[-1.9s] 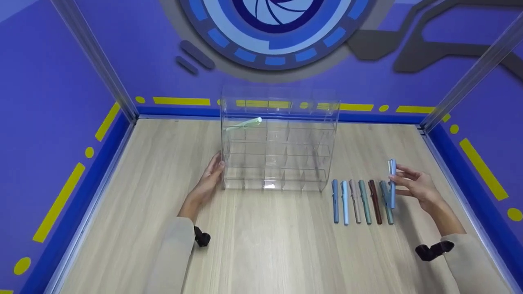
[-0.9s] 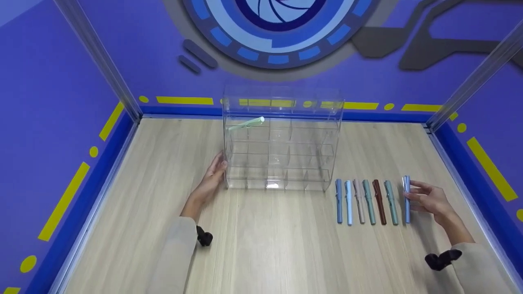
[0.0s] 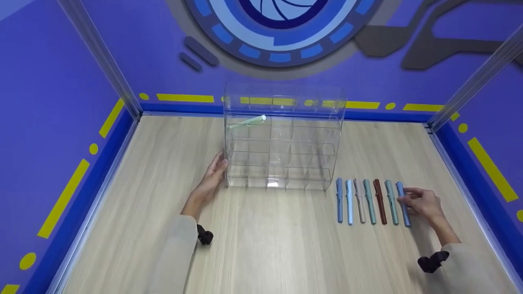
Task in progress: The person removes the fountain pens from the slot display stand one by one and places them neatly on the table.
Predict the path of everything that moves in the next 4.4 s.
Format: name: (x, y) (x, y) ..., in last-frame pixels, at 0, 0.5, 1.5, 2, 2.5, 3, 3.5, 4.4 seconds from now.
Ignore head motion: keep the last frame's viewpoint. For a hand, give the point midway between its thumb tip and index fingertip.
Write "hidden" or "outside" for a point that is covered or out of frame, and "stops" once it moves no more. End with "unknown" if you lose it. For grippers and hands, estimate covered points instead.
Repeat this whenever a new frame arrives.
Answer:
right hand: (404, 198) (404, 185) (360, 167) (333, 150) (302, 141) (278, 125) (260, 122) (264, 122)

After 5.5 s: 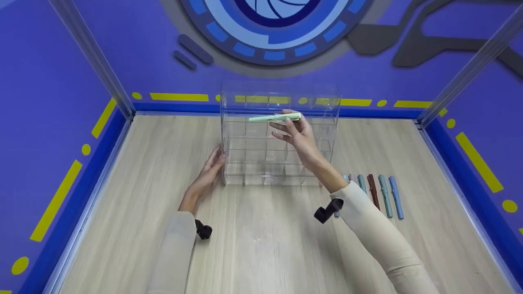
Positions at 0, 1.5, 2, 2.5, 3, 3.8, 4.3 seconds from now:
pale mint green fountain pen: (275, 118) (307, 131) (315, 136) (316, 145) (319, 152) (333, 165) (343, 172)
right hand: (287, 119) (313, 126) (319, 129) (318, 138) (322, 145) (335, 158) (345, 165)

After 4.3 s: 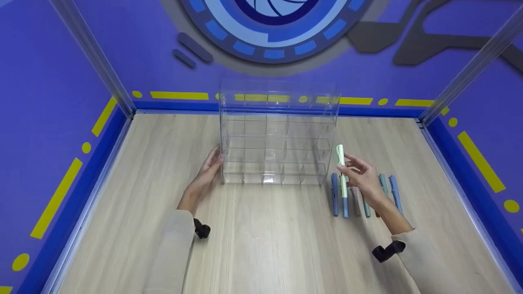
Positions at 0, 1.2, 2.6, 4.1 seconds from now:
pale mint green fountain pen: (342, 171) (395, 183) (416, 192) (411, 195)
right hand: (344, 164) (394, 175) (416, 189) (412, 197)

